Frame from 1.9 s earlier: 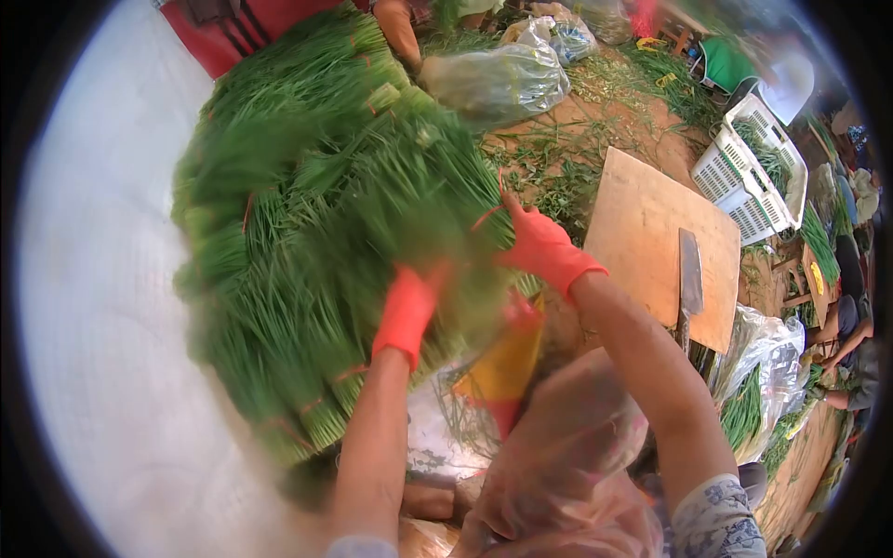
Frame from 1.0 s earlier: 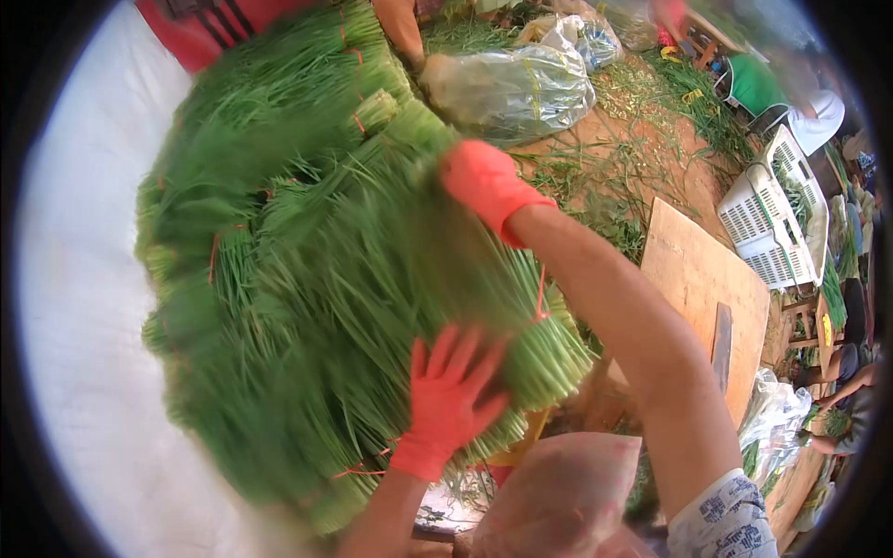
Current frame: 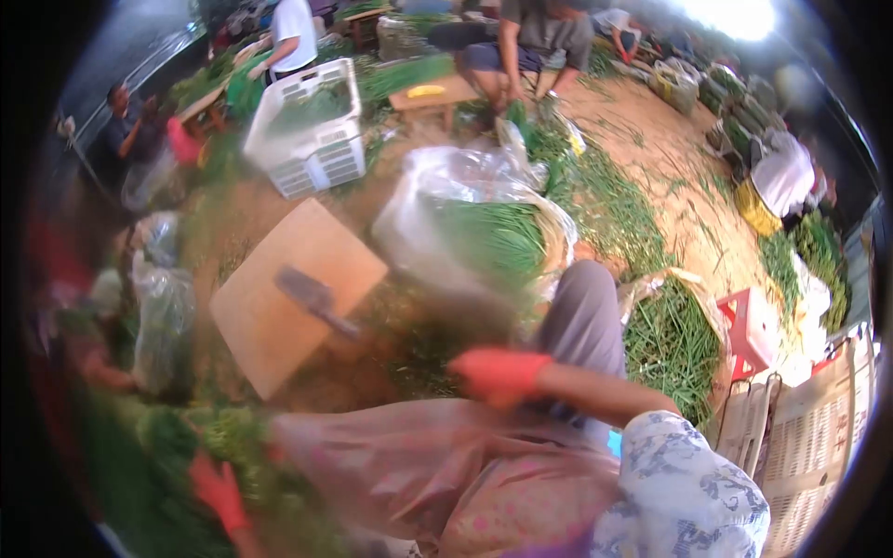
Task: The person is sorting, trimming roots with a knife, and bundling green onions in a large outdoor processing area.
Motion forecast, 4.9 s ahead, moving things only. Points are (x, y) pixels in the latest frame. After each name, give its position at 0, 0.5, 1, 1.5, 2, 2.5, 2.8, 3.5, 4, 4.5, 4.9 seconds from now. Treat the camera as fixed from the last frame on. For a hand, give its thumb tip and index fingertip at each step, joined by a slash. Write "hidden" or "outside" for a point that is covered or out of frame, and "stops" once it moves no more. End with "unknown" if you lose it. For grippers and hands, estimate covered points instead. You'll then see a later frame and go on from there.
clear plastic bag of green onions: (474, 226) (474, 226) (474, 226) (453, 194) (450, 181) (437, 185) (435, 187) (433, 192) (434, 205) (469, 226) (469, 226)
loose bunch of green onions: hidden hidden hidden hidden hidden hidden (459, 191) (455, 208) (460, 200) (472, 183) (475, 181)
left hand: (223, 470)/(197, 453) (342, 352)/(330, 335) (438, 168)/(436, 134) (405, 131)/(398, 130) (410, 136)/(403, 133) (395, 150)/(390, 142) (389, 150)/(383, 143) (400, 147)/(394, 141) (399, 160)/(389, 156) (485, 219)/(469, 210) (471, 208)/(471, 217)
right hand: (469, 387)/(454, 373) (565, 238)/(558, 236) (494, 199)/(489, 198) (476, 163)/(465, 153) (473, 208)/(464, 204) (455, 187)/(449, 184) (451, 189)/(447, 184) (449, 212)/(442, 198) (452, 205)/(445, 199) (462, 184)/(458, 186) (473, 180)/(465, 178)

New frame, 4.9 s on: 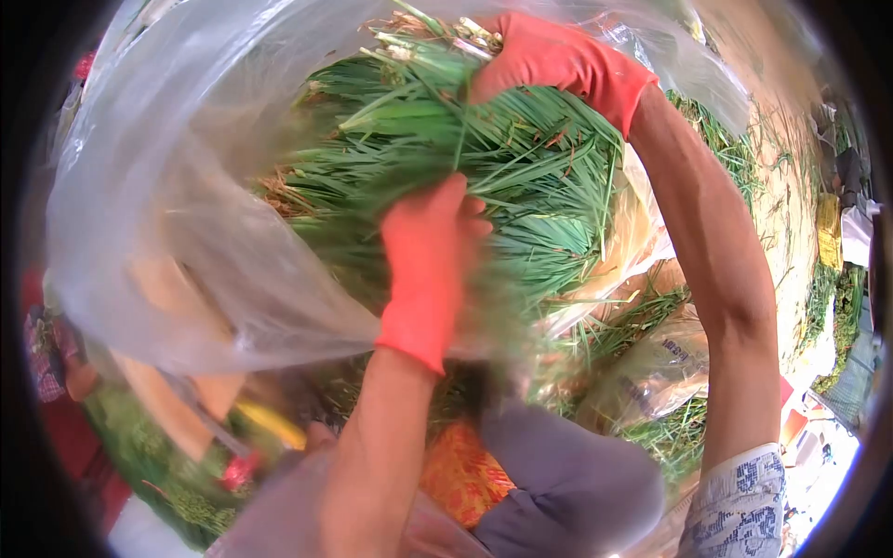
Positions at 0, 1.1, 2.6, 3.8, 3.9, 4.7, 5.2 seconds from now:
loose bunch of green onions: (488, 98) (475, 285) (851, 279) (449, 519) (437, 517) outside outside
left hand: (461, 178)/(460, 185) (473, 315)/(473, 273) (382, 313)/(381, 258) (399, 539)/(403, 550) (389, 555)/(411, 557) outside outside
right hand: (480, 98)/(456, 76) (502, 299)/(466, 234) unknown

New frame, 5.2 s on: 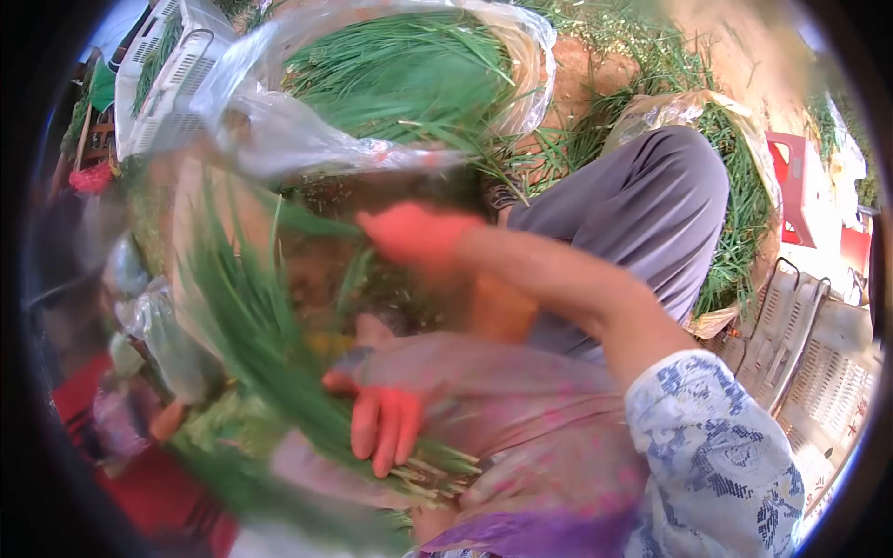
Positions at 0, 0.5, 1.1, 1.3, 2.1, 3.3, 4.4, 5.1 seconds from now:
loose bunch of green onions: (300, 384) (283, 393) (284, 418) (310, 389) (327, 379) (330, 361) (295, 404) (335, 350)
left hand: (317, 422)/(330, 373) (313, 445)/(321, 413) (307, 455)/(302, 413) (310, 405)/(305, 350) (333, 401)/(340, 352) (344, 389)/(350, 327) (337, 359)/(340, 338) (364, 380)/(368, 329)
right hand: (372, 241)/(373, 229) (484, 134)/(492, 127) (501, 168)/(502, 161) (473, 191)/(481, 189) (464, 318)/(461, 307) (369, 360)/(410, 328) (383, 481)/(392, 466) (422, 407)/(447, 397)

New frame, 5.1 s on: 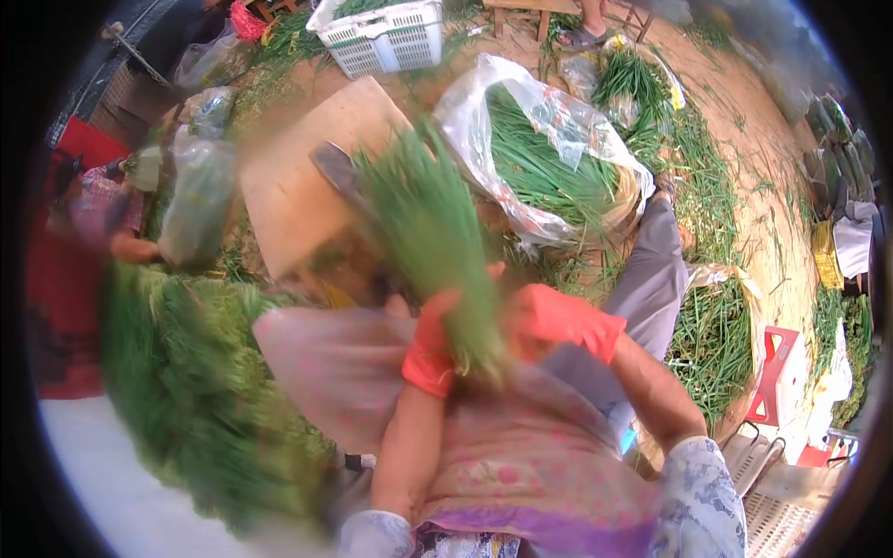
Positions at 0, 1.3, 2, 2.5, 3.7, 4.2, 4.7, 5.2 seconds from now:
loose bunch of green onions: (446, 258) (459, 215) (444, 192) (509, 178) (487, 222) (505, 219) (498, 236) (511, 254)
left hand: (457, 290)/(477, 264) (440, 195)/(451, 185) (449, 233)/(422, 204) (499, 284)/(453, 205) (474, 269)/(464, 238) (486, 246)/(475, 199) (476, 267)/(462, 227) (483, 277)/(479, 223)
right hand: (506, 324)/(514, 338) (451, 193)/(451, 182) (445, 190)/(440, 178) (487, 179)/(475, 176) (537, 56)/(527, 75) outside (818, 89)/(821, 84) (595, 147)/(583, 169)

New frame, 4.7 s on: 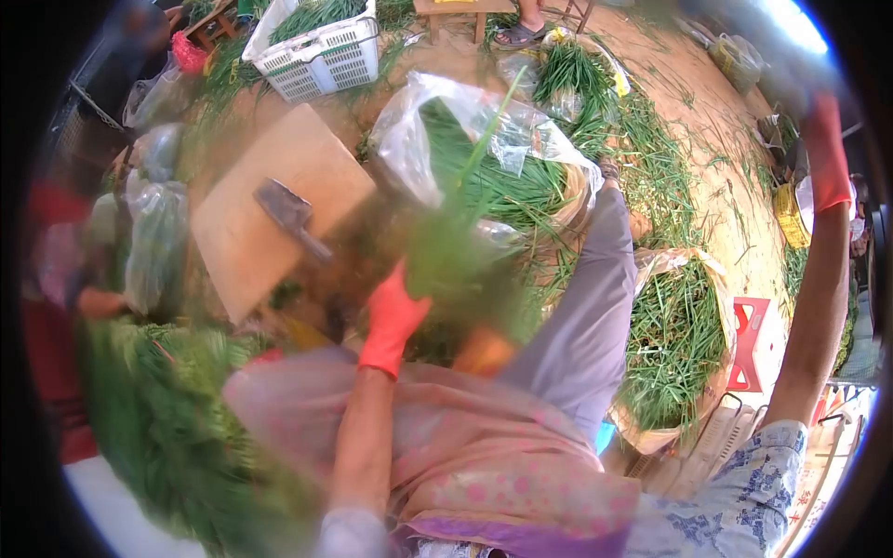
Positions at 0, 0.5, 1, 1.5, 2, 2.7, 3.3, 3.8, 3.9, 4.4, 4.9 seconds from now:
loose bunch of green onions: (444, 258) (459, 276) (454, 282) (401, 242) (436, 236) (391, 279) (426, 326) (444, 300) (447, 315) (421, 368) (410, 401)
left hand: (426, 292)/(408, 254) (434, 302)/(422, 250) (437, 304)/(418, 260) (429, 278)/(427, 256) (444, 272)/(429, 253) (421, 332)/(420, 315) (407, 322)/(428, 334) (462, 340)/(461, 350) (466, 364)/(464, 368) (442, 425)/(446, 404) (411, 466)/(420, 441)
right hand: (773, 66)/(776, 60) (521, 173)/(513, 195) (677, 32)/(651, 40) (576, 270)/(563, 226) (392, 236)/(396, 224) (386, 262)/(374, 248) (421, 386)/(393, 368) (435, 361)/(409, 361) (458, 319)/(412, 325) (456, 248)/(430, 253) (491, 203)/(479, 212)

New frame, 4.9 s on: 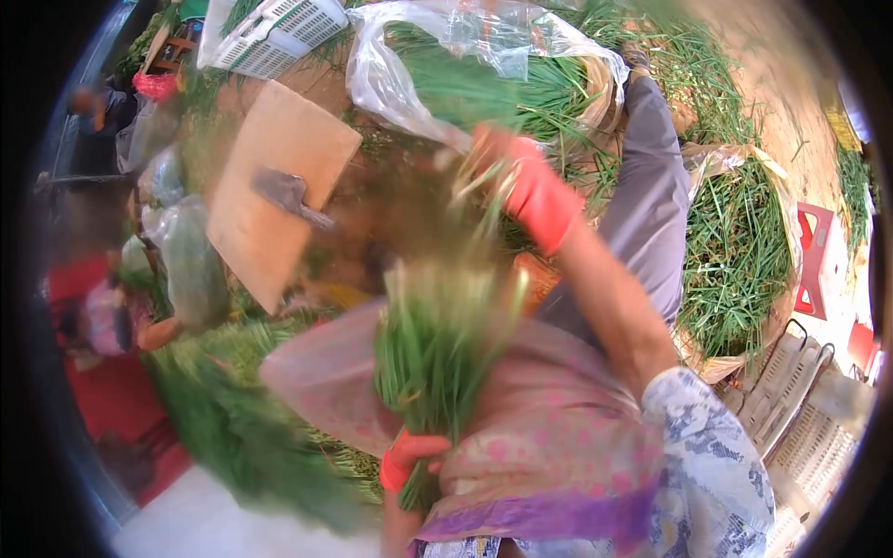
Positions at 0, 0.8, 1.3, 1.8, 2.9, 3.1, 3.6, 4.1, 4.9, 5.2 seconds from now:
loose bunch of green onions: (435, 370) (414, 358) (418, 357) (421, 362) (430, 361) (431, 363) (431, 367) (436, 371) (437, 365) (452, 372)
left hand: (440, 442)/(452, 409) (438, 424)/(447, 391) (437, 432)/(448, 390) (433, 431)/(446, 392) (433, 431)/(440, 379) (434, 427)/(448, 375) (448, 427)/(461, 386) (442, 433)/(454, 387) (437, 430)/(450, 382) (443, 439)/(469, 384)
right hand: (483, 125)/(472, 139) (462, 289)/(459, 267) (460, 278)/(456, 256) (460, 191)/(454, 196) (499, 288)/(491, 282) (519, 178)/(518, 186) (442, 265)/(438, 262) (532, 101)/(519, 112) (494, 192)/(490, 186) (428, 248)/(419, 239)

